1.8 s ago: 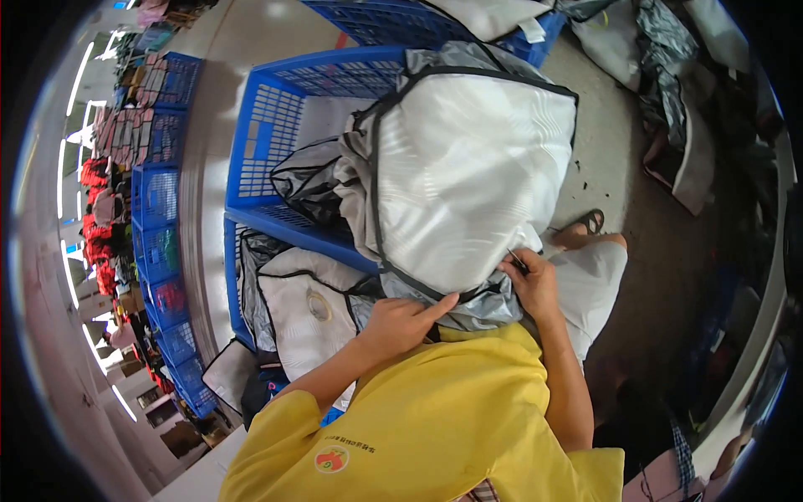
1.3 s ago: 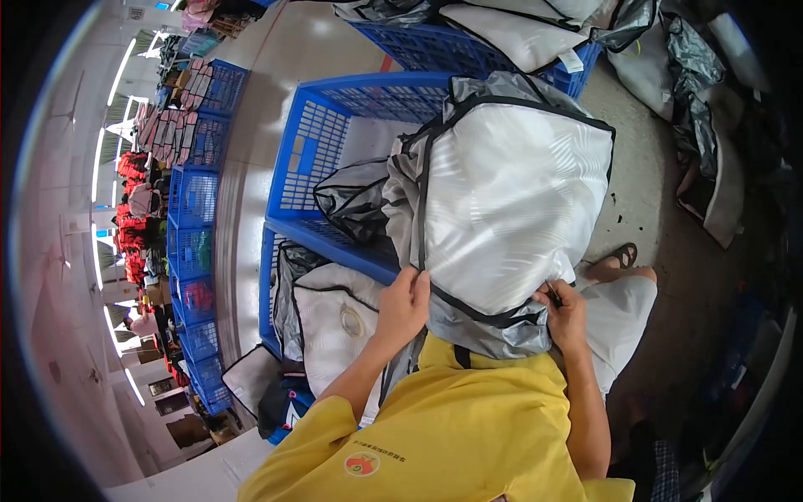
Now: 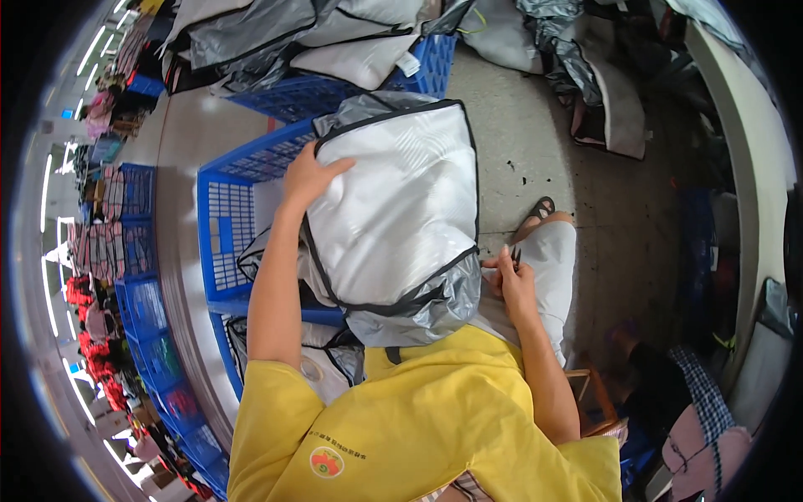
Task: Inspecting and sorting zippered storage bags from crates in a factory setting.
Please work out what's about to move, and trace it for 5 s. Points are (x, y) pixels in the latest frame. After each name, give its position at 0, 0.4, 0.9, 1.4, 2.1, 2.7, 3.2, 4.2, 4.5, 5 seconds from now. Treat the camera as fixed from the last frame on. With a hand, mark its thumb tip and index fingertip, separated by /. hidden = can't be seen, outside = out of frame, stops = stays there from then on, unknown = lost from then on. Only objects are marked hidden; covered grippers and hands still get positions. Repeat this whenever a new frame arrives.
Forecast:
white, silver and pink zippered bag with black trim: (393, 216) (307, 192) (350, 236) (295, 170) (373, 192) (344, 173) (348, 167) (353, 165) stops
small black thread snips: (516, 259) (463, 218) (513, 100) (537, 216) (532, 230) (369, 184) (310, 181) (304, 192) (307, 183) (468, 112)
left hand: (349, 162)/(322, 144) (198, 232)/(185, 221) (472, 389)/(479, 363) (326, 177)/(264, 155) (503, 320)/(517, 297) (311, 224)/(286, 205) (301, 223)/(280, 212) (292, 217)/(297, 217) (291, 220)/(297, 221) (296, 222)/(303, 222)
right hand: (503, 250)/(490, 270) (449, 211)/(437, 227) (495, 97)/(480, 109) (523, 212)/(510, 213) (468, 196)/(470, 192) (355, 206)/(357, 197) (303, 203)/(301, 200) (291, 201)/(301, 202) (293, 199)/(307, 200) (451, 108)/(457, 116)

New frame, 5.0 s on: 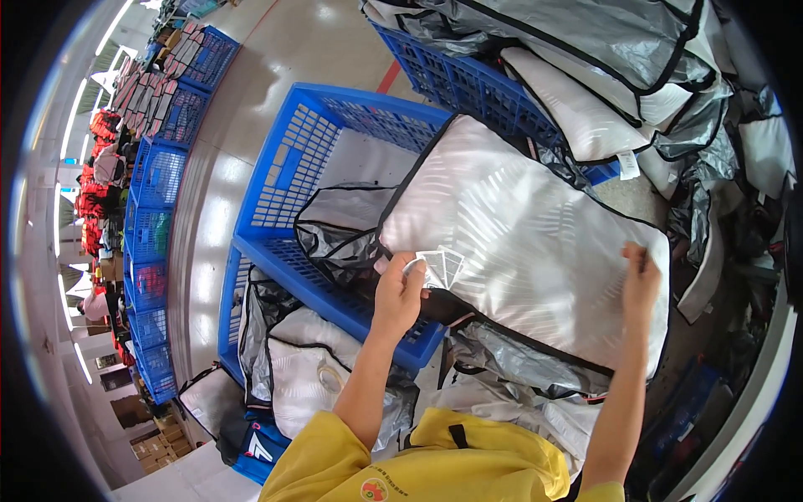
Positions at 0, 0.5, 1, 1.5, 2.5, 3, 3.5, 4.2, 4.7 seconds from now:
white, silver and pink zippered bag with black trim: (527, 251) (539, 256) (549, 276) (539, 294) (537, 286) (536, 290) (539, 293) stops
small black thread snips: (642, 260) (647, 302) (648, 339) (632, 379) (638, 365) (639, 365) (636, 368) (629, 368) (630, 365)
left hand: (423, 263)/(426, 262) (423, 265)/(428, 262) (388, 269)/(392, 259) (380, 274)/(383, 266) (402, 275)/(409, 272) (375, 260)/(373, 258) (377, 254)/(372, 241) (365, 230)/(370, 236) (359, 238)/(362, 241)
right hand: (635, 247)/(628, 249) (674, 285)/(672, 287) (651, 331)/(641, 329) (637, 371)/(627, 365) (644, 357)/(640, 348) (642, 359)/(636, 350) (642, 362)/(630, 354) (633, 361)/(625, 357) (633, 359)/(623, 351)

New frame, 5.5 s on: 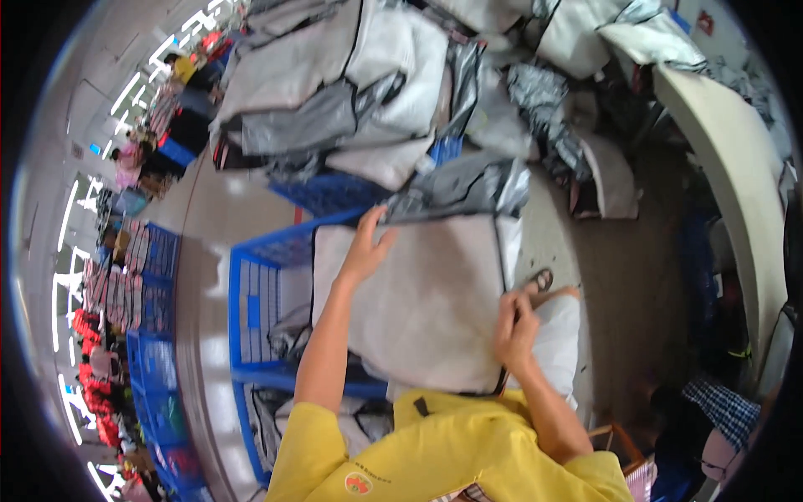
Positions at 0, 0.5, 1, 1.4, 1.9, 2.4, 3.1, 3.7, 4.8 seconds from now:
white, silver and pink zippered bag with black trim: (424, 286) (404, 284) (366, 194) (382, 253) (383, 252) (391, 259) (385, 260) (383, 258) (376, 265)
small black thread snips: (516, 318) (488, 336) (504, 311) (515, 292) (510, 307) (522, 304) (511, 311) (511, 315) (483, 269)
left hand: (392, 235)/(382, 209) (358, 216)/(358, 238) (345, 284)/(341, 311) (389, 291)/(383, 310) (463, 428)/(460, 397) (507, 450)/(558, 397) (253, 456)/(257, 347) (357, 394)/(378, 293) (426, 318)/(422, 303)
right hand: (508, 300)/(504, 305) (476, 322)/(476, 315) (537, 269)/(532, 270) (509, 273)/(503, 264) (501, 294)/(497, 296) (511, 291)/(504, 293) (503, 297)/(500, 299) (503, 299)/(498, 297) (476, 258)/(469, 238)

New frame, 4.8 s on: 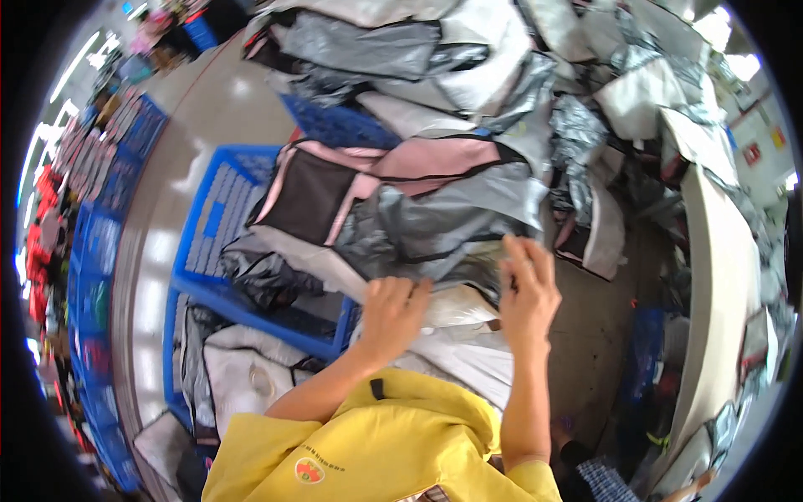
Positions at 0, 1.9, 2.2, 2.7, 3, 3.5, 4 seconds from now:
white, silver and pink zippered bag with black trim: (401, 226) (425, 235) (422, 235) (409, 243) (420, 248) stops
small black thread snips: (512, 279) (519, 333) (574, 322) (495, 289) (488, 321) (480, 344) (470, 349)
left hand: (425, 300)/(428, 284) (327, 271)/(325, 278) (373, 315)/(355, 327) (353, 335)/(350, 339) (335, 332)/(333, 340) (330, 326)/(322, 313) (337, 277)/(320, 245)
right hand: (509, 265)/(514, 244) (511, 333)/(516, 326) (553, 307)/(558, 294) (494, 293)/(499, 286) (486, 324)/(490, 314) (477, 348)/(478, 334) (468, 349)/(467, 343)

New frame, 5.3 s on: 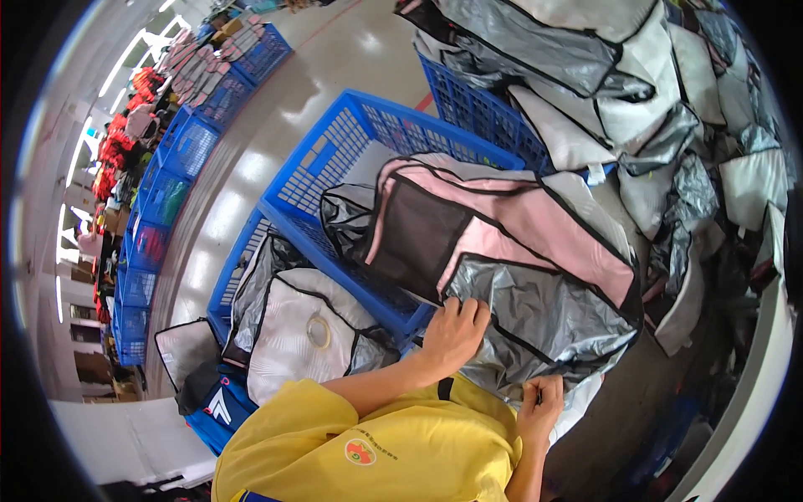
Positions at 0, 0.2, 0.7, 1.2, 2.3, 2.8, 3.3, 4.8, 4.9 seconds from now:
white, silver and pink zippered bag with black trim: (508, 270) (508, 262) (500, 264) (501, 263) (519, 253) (505, 252) (508, 247) (505, 256) (505, 257)
small black thread snips: (538, 398) (543, 397) (545, 395) (546, 393) (571, 376) (513, 295) (524, 306) (466, 337) (465, 336)
left hand: (474, 326)/(480, 307) (479, 327)/(484, 310) (481, 327)/(486, 306) (481, 328)/(486, 308) (518, 327)/(515, 317) (499, 342)/(500, 329) (428, 247)/(428, 270) (487, 342)/(489, 323) (486, 341)/(486, 330)
right hand: (530, 385)/(533, 387) (534, 386)/(536, 390) (538, 380)/(541, 388) (538, 380)/(541, 386) (565, 367)/(570, 372) (498, 293)/(518, 279) (498, 310)/(520, 294) (472, 347)/(483, 342) (471, 345)/(481, 342)

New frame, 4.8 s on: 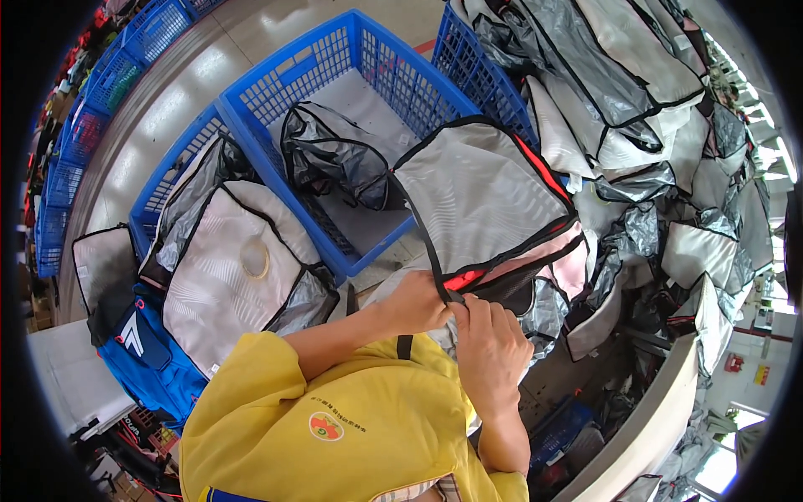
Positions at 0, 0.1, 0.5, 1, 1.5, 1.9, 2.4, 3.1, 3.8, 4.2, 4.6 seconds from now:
small black thread snips: (457, 297) (456, 296) (464, 295) (459, 297) (459, 296) (461, 297) (464, 294) (452, 314) (477, 324) (484, 322) (475, 311)
left hand: (457, 305)/(464, 287) (456, 304)/(459, 293) (458, 303)/(457, 293) (458, 305)/(459, 294) (460, 304)/(459, 296) (462, 305)/(463, 293) (463, 308)/(468, 293) (464, 315)/(461, 305) (468, 315)/(466, 307) (477, 310)/(484, 294) (463, 311)/(467, 301)
right hand: (461, 308)/(474, 305) (460, 307)/(472, 305) (467, 305)/(480, 302) (460, 309)/(477, 309) (460, 306)/(474, 308) (460, 307)/(475, 309) (464, 304)/(480, 303) (475, 303)/(476, 299) (463, 325)/(460, 312) (481, 325)/(493, 318) (474, 320)/(486, 313)

